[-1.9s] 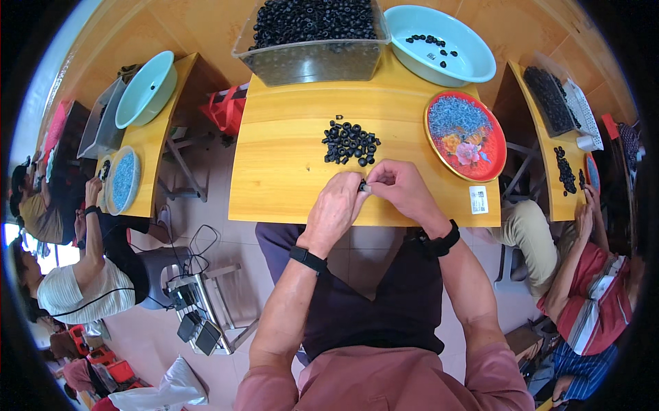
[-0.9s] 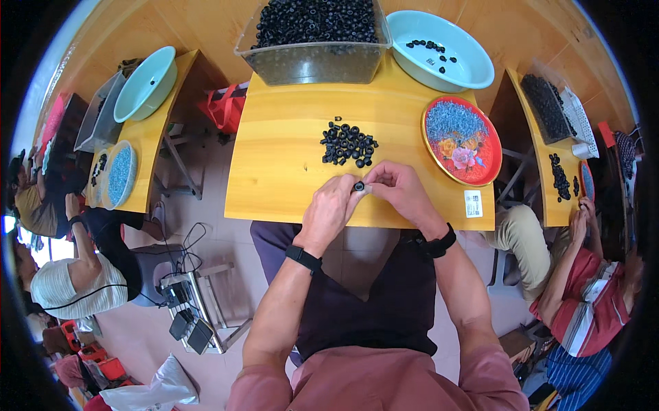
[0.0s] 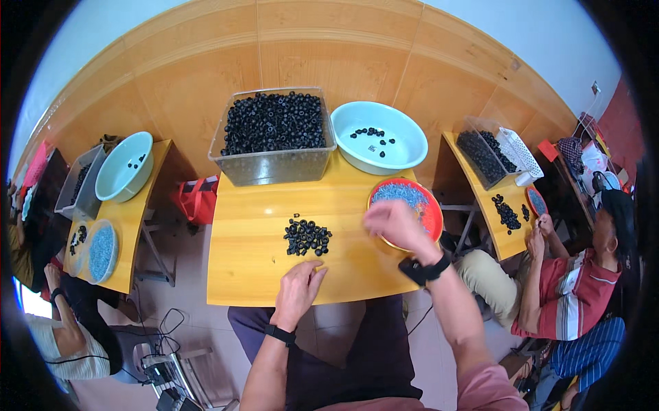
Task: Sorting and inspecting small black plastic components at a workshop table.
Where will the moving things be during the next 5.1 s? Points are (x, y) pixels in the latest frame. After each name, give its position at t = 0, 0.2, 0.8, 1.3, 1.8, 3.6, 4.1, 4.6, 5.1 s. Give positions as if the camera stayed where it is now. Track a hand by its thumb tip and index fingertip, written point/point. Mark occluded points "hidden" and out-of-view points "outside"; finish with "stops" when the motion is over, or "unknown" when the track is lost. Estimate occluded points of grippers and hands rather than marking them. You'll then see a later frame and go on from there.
black plastic cord-lock body: hidden hidden (327, 246) (328, 266) (323, 274) (320, 264) (317, 262) stops
left hand: (325, 271)/(319, 262) (305, 259)/(304, 256) (304, 257)/(302, 257) (325, 273)/(324, 260) (325, 279)/(323, 269) (320, 270)/(316, 262) (317, 268)/(313, 261) stops
right hand: (368, 222)/(366, 219) (386, 168)/(386, 153) (335, 246)/(329, 242) (331, 267)/(331, 260) (330, 272)/(327, 263) (410, 218)/(409, 219) (345, 255)/(342, 249) (317, 269)/(323, 262) (321, 267)/(325, 260)

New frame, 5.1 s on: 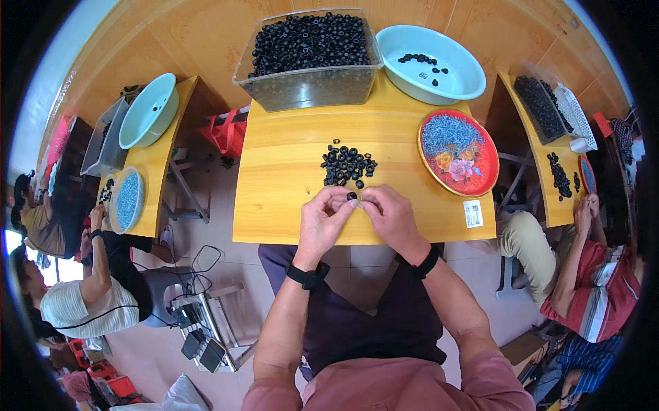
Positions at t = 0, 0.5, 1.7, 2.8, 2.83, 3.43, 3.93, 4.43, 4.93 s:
right hand: (361, 205)/(366, 197) (366, 202)/(370, 198) (377, 183)/(371, 174) (372, 200)/(371, 195) (372, 199)/(371, 195) (370, 204)/(367, 196) (371, 196)/(367, 192) (370, 192)/(365, 189) (364, 199)/(362, 197)

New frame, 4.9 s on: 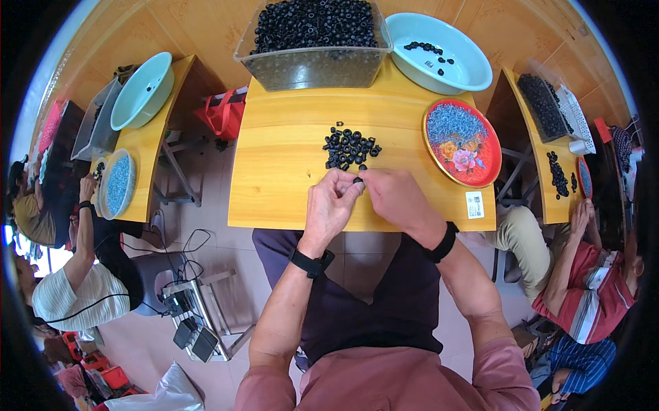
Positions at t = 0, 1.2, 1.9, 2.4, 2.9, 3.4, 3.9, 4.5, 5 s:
black plastic cord-lock body: hidden hidden hidden (377, 149) (375, 173) (367, 191) (359, 187) (359, 186) (358, 181)
left hand: (359, 186)/(355, 181) (364, 194)/(356, 185) (327, 170)/(327, 161) (336, 170)/(335, 164) (359, 185)/(357, 174) (366, 198)/(367, 186) (362, 192)/(358, 185) (360, 191)/(355, 184) (358, 187)/(353, 183)
right hand: (368, 183)/(365, 181) (356, 184)/(366, 186) (418, 107)/(414, 97) (384, 153)/(382, 145) (378, 173)/(380, 170) (372, 191)/(376, 184) (466, 147)/(464, 144) (459, 151)/(460, 146) (400, 185)/(402, 179)

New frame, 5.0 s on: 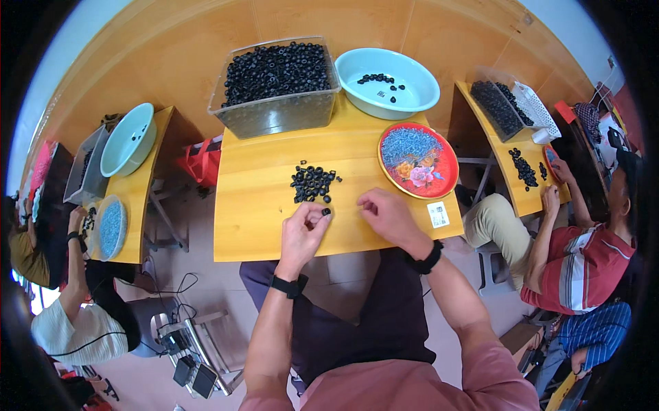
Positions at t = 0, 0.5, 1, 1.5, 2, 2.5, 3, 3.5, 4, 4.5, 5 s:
black plastic cord-lock body: (325, 212) (325, 204) (323, 198) (330, 206) (331, 212) (338, 213) stops
left hand: (326, 218)/(321, 214) (327, 209)/(321, 205) (325, 203)/(317, 200) (329, 208)/(324, 205) (334, 215)/(327, 212) (341, 218)/(336, 215) (343, 223)/(339, 219) (343, 222)/(339, 218) (342, 224)/(339, 216) (343, 222)/(340, 214) (343, 218)/(339, 210)
right hand: (363, 210)/(365, 204) (352, 212)/(354, 205) (346, 205)/(350, 200) (340, 214)/(343, 205) (341, 223)/(346, 212) (345, 223)/(349, 215) (353, 216)/(356, 212) (353, 215)/(354, 210) (350, 218)/(348, 212) (348, 214)/(349, 210) (347, 178)/(348, 176)

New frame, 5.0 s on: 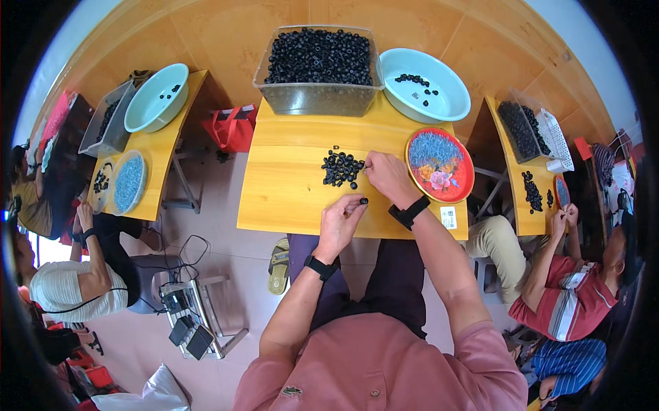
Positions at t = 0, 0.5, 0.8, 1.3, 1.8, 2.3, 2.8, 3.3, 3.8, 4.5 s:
small black plastic plunger: (367, 167) (370, 201) (369, 202) hidden hidden hidden hidden hidden hidden hidden
right hand: (372, 169)/(373, 167) (374, 203)/(372, 196) (373, 204)/(372, 198) (372, 203)/(370, 198) (374, 203)/(372, 199) (372, 202)/(370, 200) (370, 203)/(369, 201) (369, 199)/(370, 195) (362, 207)/(364, 205) (362, 205)/(364, 203)

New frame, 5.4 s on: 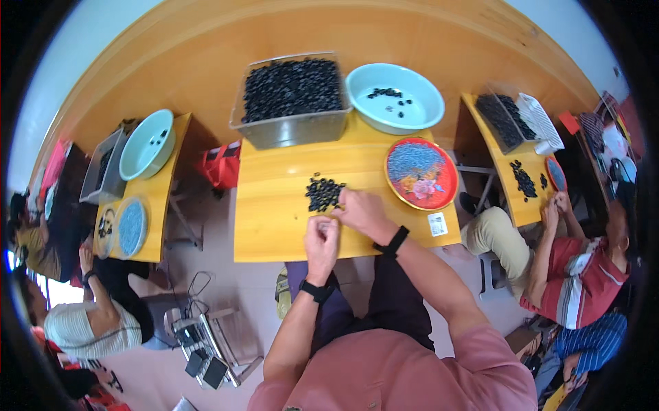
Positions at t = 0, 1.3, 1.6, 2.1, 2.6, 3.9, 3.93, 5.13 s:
small metal spring: hidden hidden hidden hidden hidden (422, 177) (424, 176) (340, 224)
left hand: (336, 222)/(332, 225) (346, 232)/(343, 225) (344, 230)/(341, 223) (344, 230)/(340, 224) (344, 231)/(340, 224) (347, 229)/(342, 224) (346, 229)/(342, 224) (337, 225)/(335, 219)
right hand: (337, 210)/(347, 203) (359, 220)/(361, 218) (429, 177)/(424, 168) (439, 181)/(433, 180) (439, 181)/(435, 179) (427, 178)/(423, 174) (428, 177)/(425, 172) (345, 229)/(348, 224)

